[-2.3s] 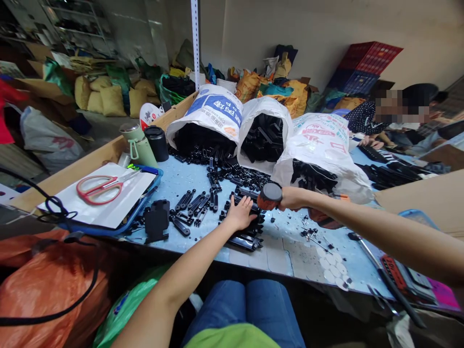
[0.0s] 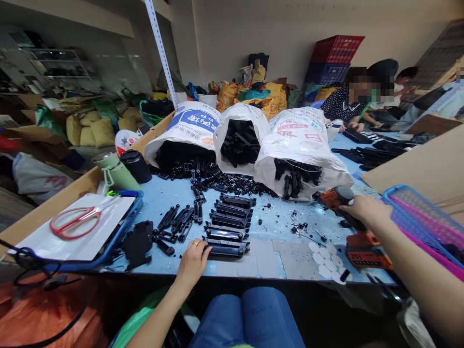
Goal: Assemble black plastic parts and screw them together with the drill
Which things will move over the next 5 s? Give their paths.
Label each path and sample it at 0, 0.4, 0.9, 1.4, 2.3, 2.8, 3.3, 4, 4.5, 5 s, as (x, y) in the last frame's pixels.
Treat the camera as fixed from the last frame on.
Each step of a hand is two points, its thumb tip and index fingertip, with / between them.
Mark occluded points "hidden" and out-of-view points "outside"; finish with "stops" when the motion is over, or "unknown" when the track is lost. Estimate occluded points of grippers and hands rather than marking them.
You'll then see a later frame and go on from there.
black plastic folding assembly: (226, 249) (225, 251) (222, 254) (209, 258) (212, 261) (213, 261) (209, 281) (210, 273) (202, 289) (211, 264)
left hand: (208, 247)/(208, 246) (207, 244)/(205, 245) (202, 251)/(202, 240) (204, 243)/(212, 239) (209, 241)/(216, 236) (210, 242)/(215, 231) (216, 242)/(221, 252) (213, 239)/(219, 245) (218, 245)/(226, 263) (208, 248)/(207, 240)
right hand: (339, 201)/(352, 202) (240, 206)/(234, 201) (220, 228)/(222, 221) (217, 240)/(215, 232) (218, 239)/(219, 234) (217, 237)/(221, 240) (229, 245)/(223, 240) (220, 237)/(222, 243) (228, 255)/(224, 247) (214, 233)/(217, 247)

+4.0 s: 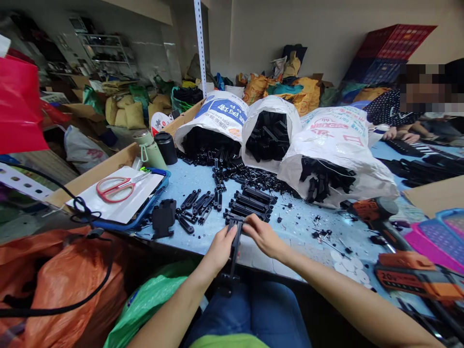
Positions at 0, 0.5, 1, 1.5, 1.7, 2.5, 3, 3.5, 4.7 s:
black plastic folding assembly: (231, 257) (221, 270) (231, 249) (238, 252) (239, 245) hidden hidden hidden hidden
bunch of black plastic assemblies: (250, 207) (250, 207) (250, 207) (250, 211) (247, 213) (178, 338) (145, 341) (149, 347) hidden
left hand: (238, 225)/(242, 233) (241, 233)/(246, 251) (232, 233)/(230, 226) (219, 235)/(224, 233) (224, 229)/(227, 228) (168, 313)/(179, 311) (131, 321)/(108, 324) outside/(86, 346) (218, 148)/(211, 140)
right hand: (245, 225)/(245, 232) (249, 244)/(245, 235) (238, 220)/(238, 234) (259, 199)/(254, 186) (252, 203)/(249, 195) (175, 297)/(180, 290) unknown

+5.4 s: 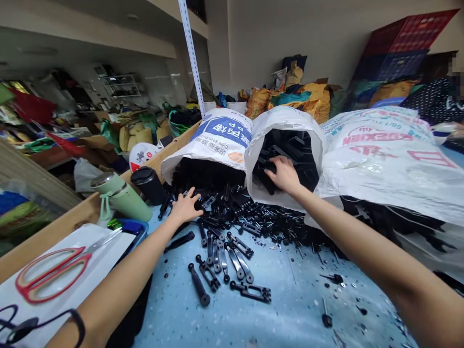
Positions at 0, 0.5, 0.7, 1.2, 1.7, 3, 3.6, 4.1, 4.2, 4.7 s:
left hand: (204, 210)/(203, 195) (206, 215)/(201, 197) (206, 215)/(201, 198) (206, 216)/(201, 197) (201, 210)/(205, 203) outside outside outside outside outside
right hand: (267, 171)/(271, 162) (265, 172)/(264, 152) (275, 190)/(264, 168) (285, 171)/(289, 159) (290, 198)/(284, 190) outside outside outside outside (367, 262)/(362, 254)

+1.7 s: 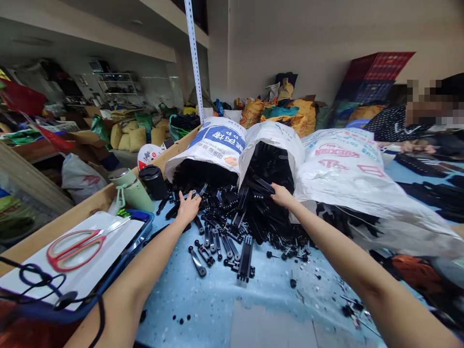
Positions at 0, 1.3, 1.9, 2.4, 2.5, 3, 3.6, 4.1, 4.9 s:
black plastic ball-end arm: hidden outside outside outside (273, 344) (268, 326) hidden hidden hidden
long black plastic bracket: hidden hidden hidden hidden hidden hidden (339, 338) outside outside
left hand: (200, 203)/(204, 198) outside/(278, 342) outside outside/(281, 331) outside/(275, 326) outside outside outside outside
right hand: (273, 196)/(269, 190) outside/(283, 318) outside/(290, 343) outside/(281, 322) outside/(274, 321) (322, 240)/(320, 236) (343, 342)/(326, 315) outside outside

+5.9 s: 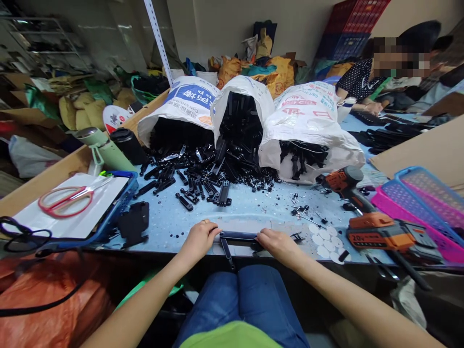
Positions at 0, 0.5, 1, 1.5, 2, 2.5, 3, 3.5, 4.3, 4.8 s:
black plastic channel base: (238, 238) (235, 240) (238, 243) (257, 253) (289, 230) (238, 196) stops
black plastic ball-end arm: (227, 253) (228, 259) (230, 249) (256, 245) hidden hidden hidden hidden hidden hidden
long black plastic bracket: (283, 240) (285, 246) (285, 246) (274, 257) hidden hidden hidden hidden hidden hidden
black plastic channel base: hidden hidden hidden hidden hidden (247, 159) (249, 231) (252, 228) (247, 223) (249, 228)
black plastic ball-end arm: hidden hidden hidden hidden hidden hidden (177, 179) (237, 221) (238, 217) (244, 217)
left hand: (219, 228)/(220, 230) (227, 240)/(223, 230) (234, 248)/(228, 254) (254, 250)/(245, 245) (283, 240)/(284, 217) (236, 188)/(231, 179) (181, 184)/(180, 181) (244, 225)/(241, 213) (237, 224)/(242, 209) (241, 225)/(245, 209)
right hand: (261, 238)/(262, 242) (234, 243)/(226, 229) (226, 239)/(218, 233) (275, 261)/(286, 258) (288, 205)/(279, 200) (250, 162)/(254, 154) (249, 238)/(243, 226) (252, 209)/(245, 205) (250, 230)/(242, 212) (250, 230)/(248, 210)

